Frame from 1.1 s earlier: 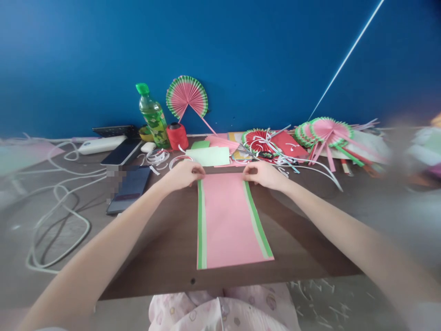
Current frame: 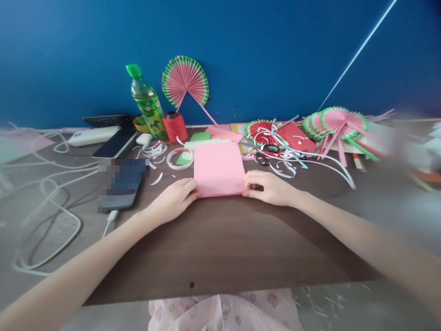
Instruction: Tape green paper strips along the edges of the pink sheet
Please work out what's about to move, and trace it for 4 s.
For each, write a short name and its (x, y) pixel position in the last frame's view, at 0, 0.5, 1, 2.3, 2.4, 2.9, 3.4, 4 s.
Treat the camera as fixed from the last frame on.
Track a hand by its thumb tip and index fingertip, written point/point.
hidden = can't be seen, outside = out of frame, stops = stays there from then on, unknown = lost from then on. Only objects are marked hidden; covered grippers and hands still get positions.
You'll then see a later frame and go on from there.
left hand: (200, 192)/(194, 199) (201, 191)/(195, 199) (201, 194)/(194, 201) (202, 200)/(192, 204) (201, 200)/(192, 204) (200, 201)/(192, 205) (197, 199)/(218, 198) (195, 202)/(223, 204)
right hand: (243, 195)/(252, 195) (244, 191)/(251, 193) (243, 194)/(252, 193) (244, 197)/(253, 196) (244, 197)/(253, 196) (245, 197)/(253, 197) (247, 196)/(232, 195) (250, 197)/(226, 205)

